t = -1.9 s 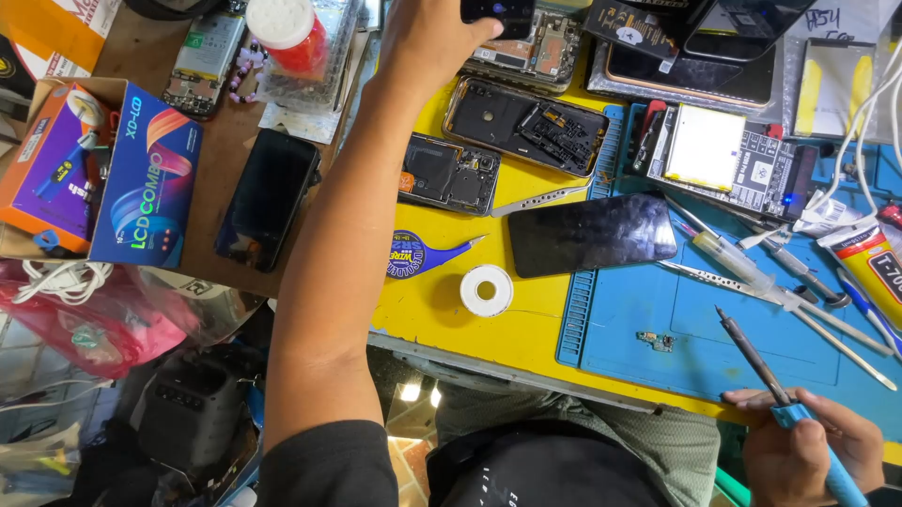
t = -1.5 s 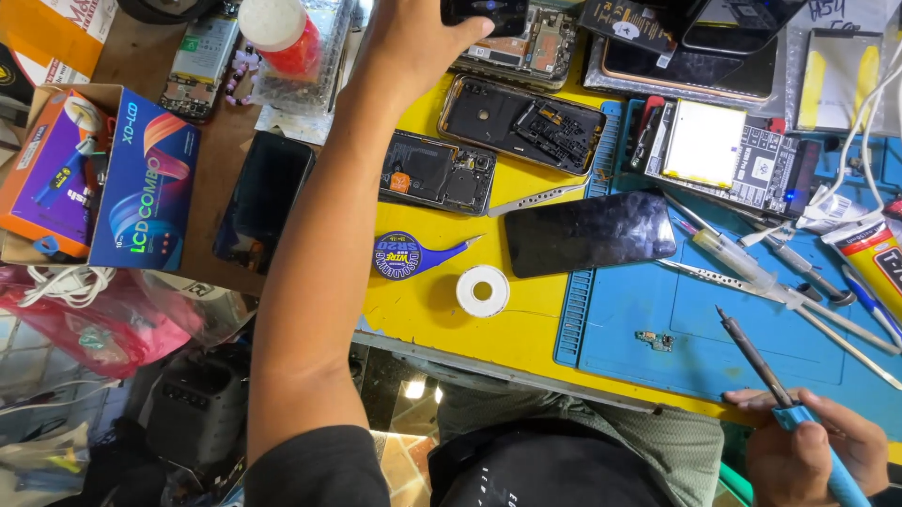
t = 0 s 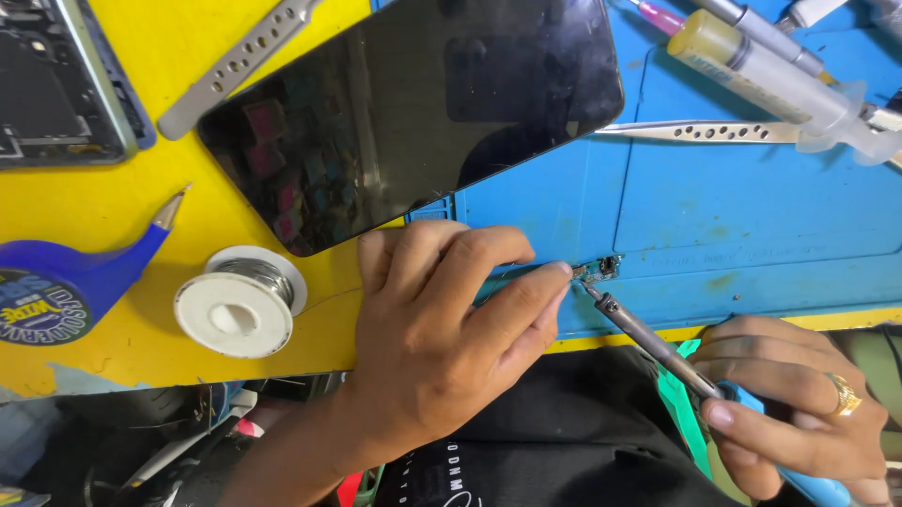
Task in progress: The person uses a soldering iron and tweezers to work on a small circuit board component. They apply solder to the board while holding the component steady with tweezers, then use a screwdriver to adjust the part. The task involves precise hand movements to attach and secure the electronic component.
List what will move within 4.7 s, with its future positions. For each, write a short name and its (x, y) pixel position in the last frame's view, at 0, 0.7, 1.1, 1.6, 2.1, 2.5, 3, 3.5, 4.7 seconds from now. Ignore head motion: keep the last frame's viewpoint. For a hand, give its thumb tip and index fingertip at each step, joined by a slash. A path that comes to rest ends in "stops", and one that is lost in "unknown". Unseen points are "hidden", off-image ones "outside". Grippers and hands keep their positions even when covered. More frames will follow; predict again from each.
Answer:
blue-handled soldering iron: (730, 401) (716, 390) (714, 388) stops
right hand: (742, 435)/(704, 404) (714, 419)/(694, 399) (713, 414)/(696, 392) (714, 415)/(694, 393) (712, 415)/(692, 393) (714, 417)/(693, 397) (711, 414)/(693, 394) stops

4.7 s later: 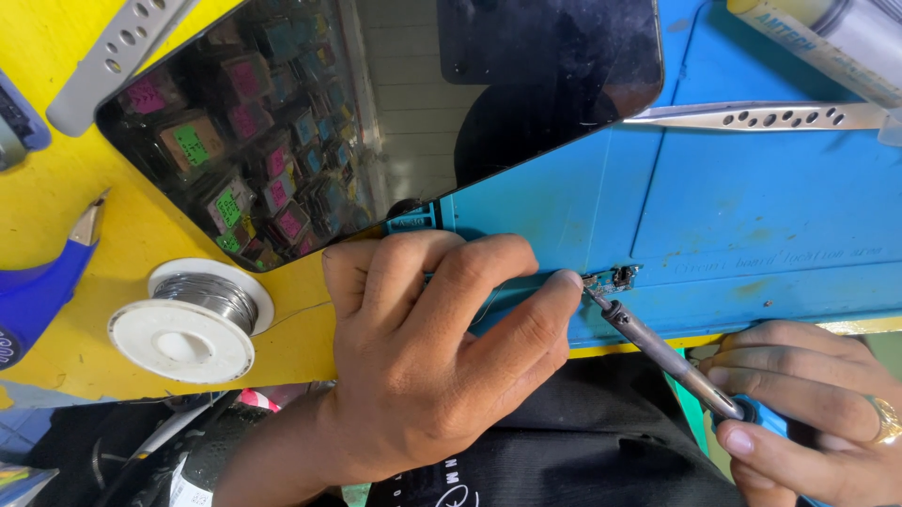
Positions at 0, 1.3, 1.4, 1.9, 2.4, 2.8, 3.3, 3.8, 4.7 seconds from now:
blue-handled soldering iron: (744, 414) (742, 415) (742, 415) (743, 416) (744, 416) (742, 416) (741, 415) (745, 417) (898, 271)
left hand: (553, 290)/(577, 302) (556, 287)/(580, 299) (567, 297)/(582, 299) (541, 283)/(574, 300) (541, 284)/(574, 302) (549, 291)/(574, 300) (555, 298)/(578, 300) (535, 285)/(571, 303) (551, 315)/(563, 336)
right hand: (740, 442)/(723, 423) (735, 447)/(722, 425) (735, 444)/(721, 425) (732, 448)/(719, 424) (735, 450)/(725, 425) (732, 448)/(723, 424) (733, 450)/(720, 425) (751, 449)/(731, 426) outside/(831, 377)

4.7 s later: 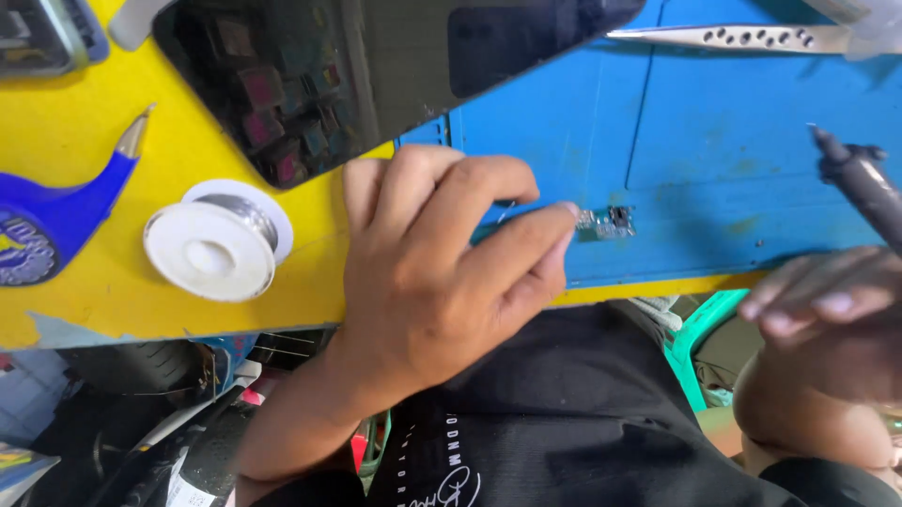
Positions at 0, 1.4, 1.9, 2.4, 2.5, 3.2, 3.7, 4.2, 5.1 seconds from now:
blue-handled soldering iron: (877, 200) (861, 330) (765, 361) (744, 351) (744, 350) (741, 349) (740, 347) (740, 348) (877, 350)
left hand: (550, 208)/(561, 224) (564, 205)/(578, 223) (550, 190)/(561, 215) (534, 186)/(553, 212) (522, 189)/(553, 215) (528, 194)/(555, 211) (533, 194)/(555, 215) (528, 194)/(554, 214) (588, 223)/(596, 217)
right hand: outside/(821, 309) outside/(822, 324) (797, 353)/(725, 347) (770, 340)/(709, 333) (770, 340)/(708, 339) (770, 344)/(701, 334) (771, 340)/(702, 335) (773, 341)/(705, 329) outside

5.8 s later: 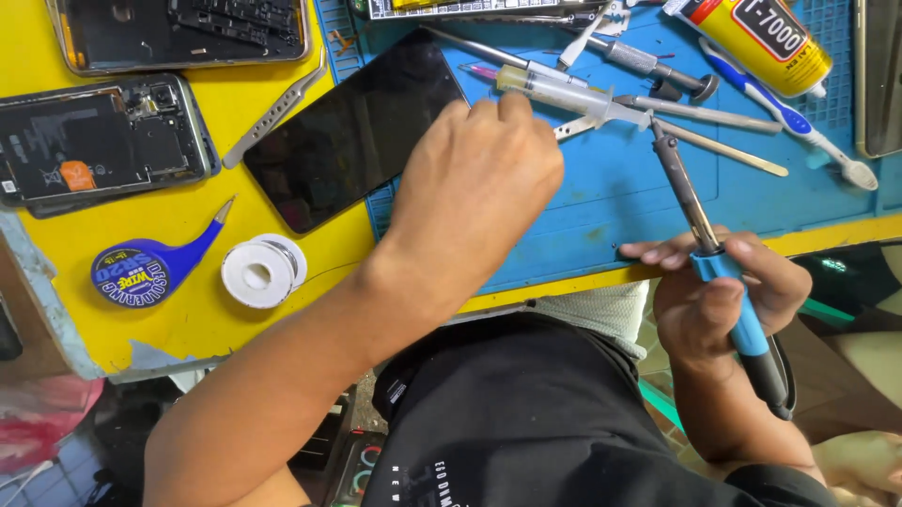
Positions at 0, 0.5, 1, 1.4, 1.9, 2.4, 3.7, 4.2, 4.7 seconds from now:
blue-handled soldering iron: (715, 263) (651, 278) (581, 283) (594, 299) (602, 312) (600, 311) stops
pointed perforated steel tweezers: (567, 130) (386, 221) (400, 283) (428, 303) stops
left hand: (499, 149)/(516, 164) (443, 239)/(405, 205) (436, 235)/(419, 224) (442, 245)/(426, 234) (442, 238)/(430, 233) (432, 235)/(428, 229) stops
right hand: (725, 285)/(739, 254) (668, 304)/(658, 267) (540, 318)/(535, 256) (587, 308)/(560, 292) (609, 301)/(591, 312) (603, 302)/(589, 311) (601, 304)/(580, 305) stops

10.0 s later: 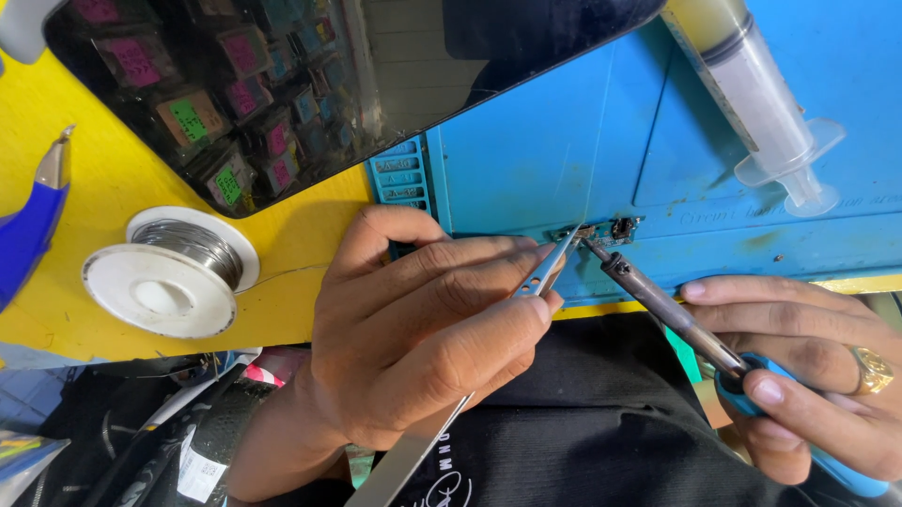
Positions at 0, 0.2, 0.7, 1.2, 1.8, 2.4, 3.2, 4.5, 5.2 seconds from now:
right hand: (761, 380)/(723, 358) (761, 382)/(723, 356) (757, 385)/(735, 360) (761, 379)/(719, 357) (766, 414)/(758, 374) (762, 395)/(748, 363) (763, 378)/(718, 356) (761, 379)/(730, 359) (755, 376)/(725, 359)

